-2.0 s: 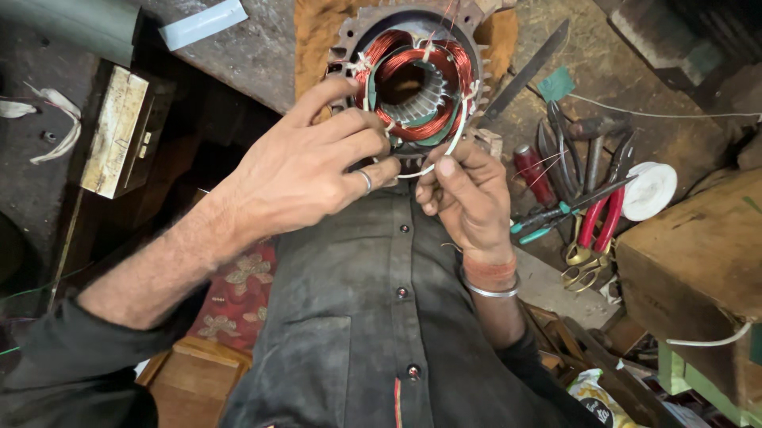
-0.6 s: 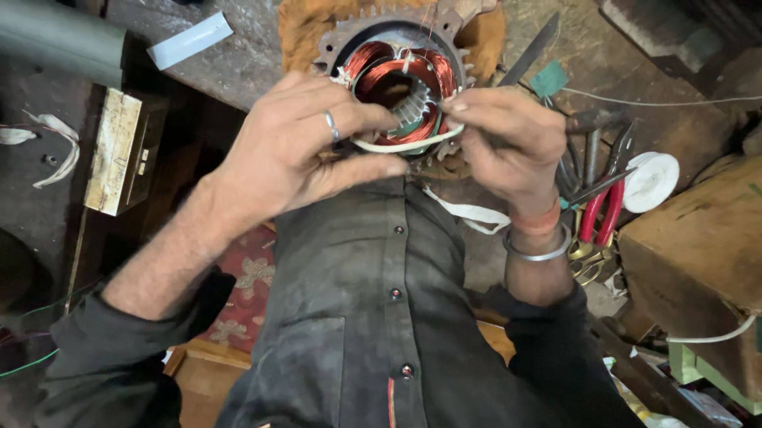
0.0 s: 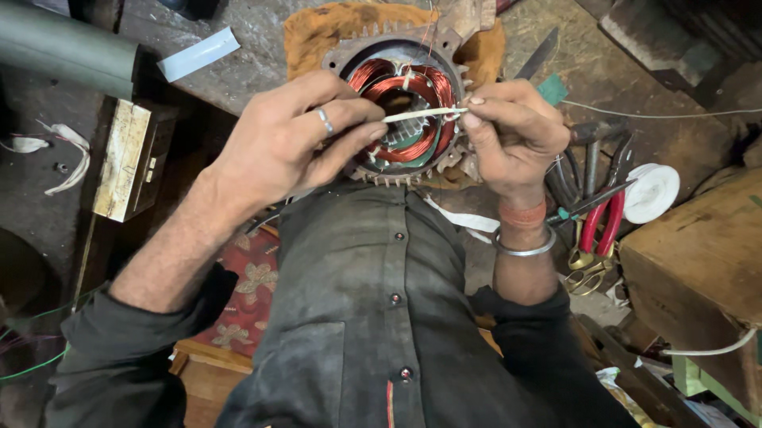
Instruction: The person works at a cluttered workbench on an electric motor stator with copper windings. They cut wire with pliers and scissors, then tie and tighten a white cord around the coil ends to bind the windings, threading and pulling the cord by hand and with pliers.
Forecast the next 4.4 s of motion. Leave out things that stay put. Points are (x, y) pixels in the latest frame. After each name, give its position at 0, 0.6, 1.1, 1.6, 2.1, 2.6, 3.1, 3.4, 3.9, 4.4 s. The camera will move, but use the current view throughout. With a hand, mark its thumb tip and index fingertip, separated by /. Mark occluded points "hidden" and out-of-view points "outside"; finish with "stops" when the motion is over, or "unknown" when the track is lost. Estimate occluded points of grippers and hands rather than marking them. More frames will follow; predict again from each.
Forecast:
short thick white sleeve: (420, 114) (420, 132) (428, 148) (442, 169) (435, 168) (438, 169) (438, 176) (442, 179) stops
left hand: (375, 132)/(375, 114) (391, 155)/(389, 127) (395, 175)/(393, 147) (362, 205)/(393, 174) (377, 175)/(366, 157) (385, 191)/(371, 167) (376, 179)/(399, 144) (399, 162)/(397, 149) (403, 156)/(423, 112) outside
right hand: (470, 111)/(474, 104) (471, 122)/(480, 112) (474, 136)/(481, 124) (467, 151)/(470, 145) (471, 145)/(471, 142) (450, 169)/(446, 167) (419, 187)/(427, 184) (426, 189)/(435, 188) (494, 211)/(509, 204) (433, 208)/(419, 197)

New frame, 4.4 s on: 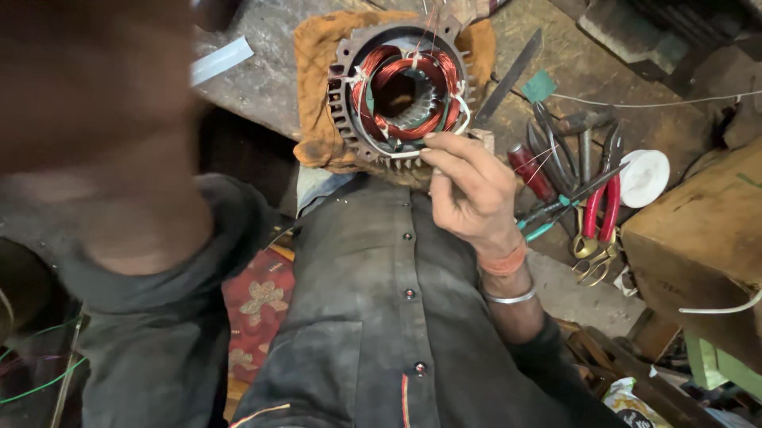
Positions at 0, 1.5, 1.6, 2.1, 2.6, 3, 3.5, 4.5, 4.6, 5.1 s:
short thick white sleeve: (452, 134) (451, 141) (451, 142) (438, 147) (427, 153) (435, 147) (450, 137) (451, 128) (449, 125) (454, 113)
left hand: outside (415, 176)/(414, 149) (402, 164)/(412, 150) (401, 165)/(398, 149) (401, 154)/(401, 153) (398, 154)/(400, 152) (401, 155)/(399, 154) (399, 141)/(382, 147) (395, 137)/(369, 125) (412, 162)/(427, 127)
right hand: (440, 164)/(427, 150) (419, 143)/(422, 130) (414, 146)/(419, 130) (406, 145)/(411, 133) (406, 114)/(426, 91) (441, 106)/(445, 76) (727, 134)/(705, 73) (479, 102)/(483, 88) (480, 100)/(483, 84) (476, 87)/(477, 76)

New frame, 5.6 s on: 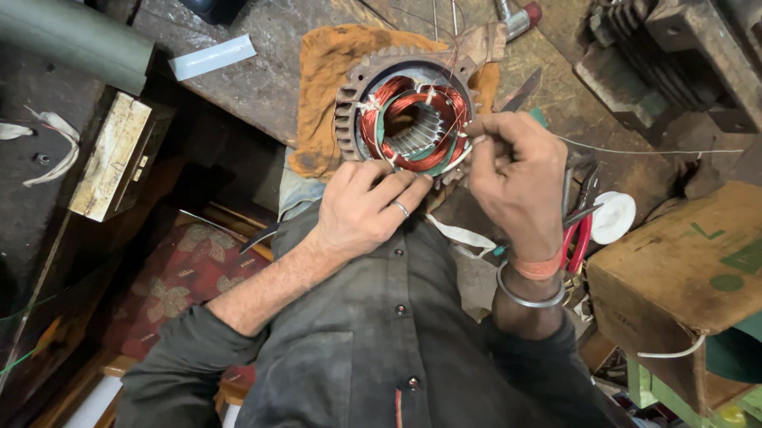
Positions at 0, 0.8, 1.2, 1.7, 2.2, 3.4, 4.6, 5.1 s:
motor stator with copper windings: (407, 117) (407, 117) (407, 117) (407, 117) (407, 117) (407, 117) (398, 131) (404, 143)
short thick white sleeve: (454, 163) (478, 144) (475, 148) (472, 153) (468, 158) stops
left hand: (408, 203)/(426, 174) (465, 161)/(462, 142) (474, 145)/(457, 140) (470, 143)/(454, 140) (434, 123)/(441, 105) (150, 46)/(120, 54) (392, 71)/(411, 64) (351, 148)/(347, 104)
right hand: (484, 134)/(476, 126) (481, 165)/(490, 141) (477, 153)/(485, 131) (466, 157)/(472, 133) (497, 175)/(509, 154) (633, 266)/(634, 258) (407, 276)/(430, 234) (459, 203)/(476, 129)

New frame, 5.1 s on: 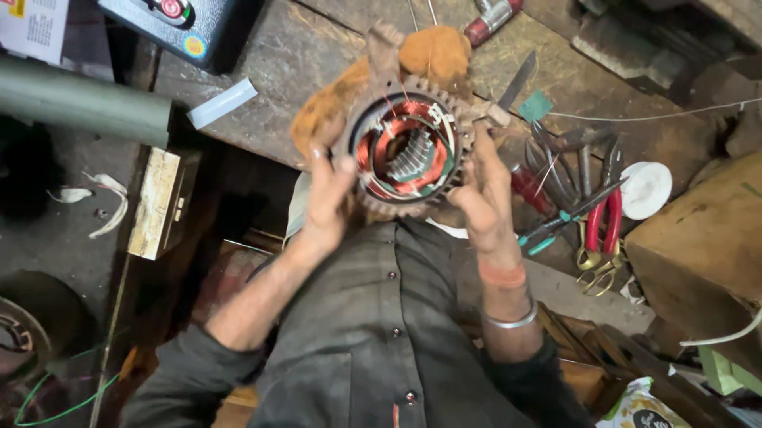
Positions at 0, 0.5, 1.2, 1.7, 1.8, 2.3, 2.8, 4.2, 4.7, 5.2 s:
motor stator with copper windings: (405, 145) (410, 158) (409, 147) (435, 133) (434, 135) (442, 128) (448, 136) (405, 152) (403, 159) (399, 155)
orange rag: (331, 109) (364, 81) (370, 62) stops
left hand: (346, 159)/(341, 119) (374, 223)/(367, 211) (437, 196)/(428, 191) (485, 152)/(466, 158) (478, 163)/(453, 169) (478, 152)/(464, 156) (486, 143)/(468, 147) (377, 213)/(395, 187) (365, 235)/(391, 181) (360, 228)/(387, 176)
right hand: (457, 196)/(468, 120) (483, 160)/(478, 106) (467, 185)/(471, 163) (481, 173)/(484, 163) (484, 171)/(486, 160) (490, 167)/(491, 154) (496, 158)/(493, 147) (429, 231)/(419, 213) (443, 179)/(501, 131) (421, 171)/(471, 103)

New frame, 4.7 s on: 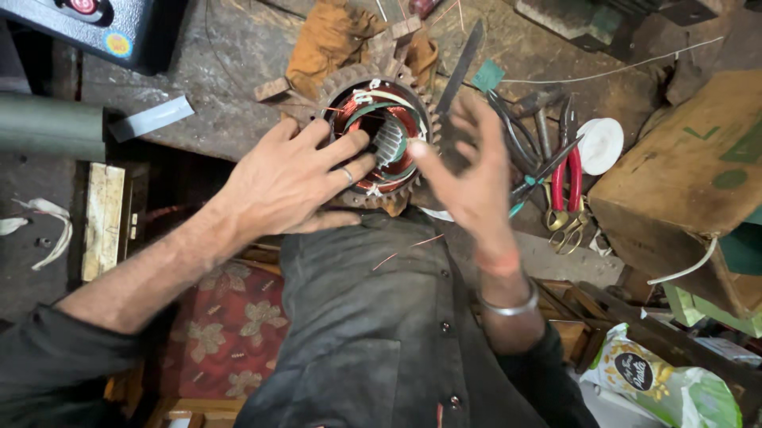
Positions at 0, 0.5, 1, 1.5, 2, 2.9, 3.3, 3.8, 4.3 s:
left hand: (349, 216)/(368, 159) (342, 211)/(363, 154) (338, 209)/(361, 159) (337, 219)/(370, 159) (372, 192)/(379, 164) (387, 187)/(386, 174) (394, 185)/(395, 167) (413, 196)/(419, 178) (407, 201)/(427, 159)
right hand: (418, 151)/(468, 97) (396, 145)/(436, 71) (419, 188)/(396, 162) (441, 168)/(402, 157) (459, 171)/(394, 157) (427, 118)/(432, 108) (454, 172)/(457, 163) (469, 189)/(467, 177) (457, 204)/(461, 192)

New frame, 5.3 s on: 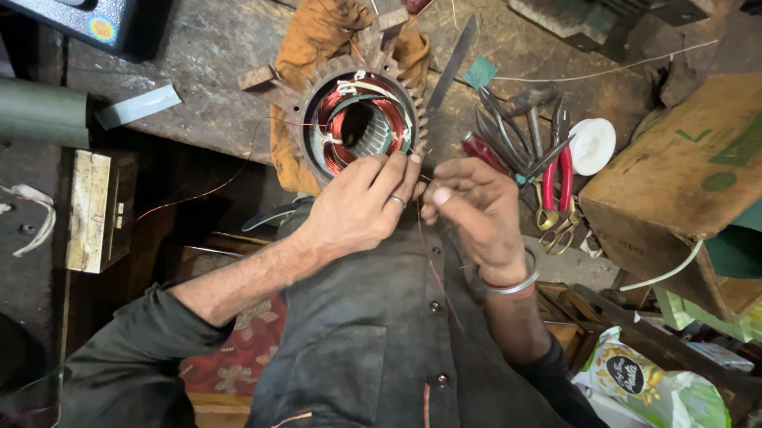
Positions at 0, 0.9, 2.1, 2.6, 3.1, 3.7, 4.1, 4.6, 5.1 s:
long thin white cord: (605, 71) (605, 71) (605, 71) (644, 78) (650, 103) (412, 178) (380, 170) (370, 174) (377, 193)
left hand: (406, 193)/(413, 152) (427, 170)/(414, 179) (427, 188)/(424, 176) (405, 151)/(410, 135) (356, 218)/(357, 208) (385, 218)/(378, 201) (383, 224)/(389, 215) (373, 235)/(382, 223) (377, 226)/(386, 225)
right hand: (445, 191)/(441, 170) (412, 215)/(411, 205) (551, 146)/(551, 134) (531, 59)/(530, 38) (670, 130)/(687, 116) (434, 206)/(438, 191) (379, 196)/(384, 182) (351, 202)/(354, 190) (370, 213)/(374, 195)

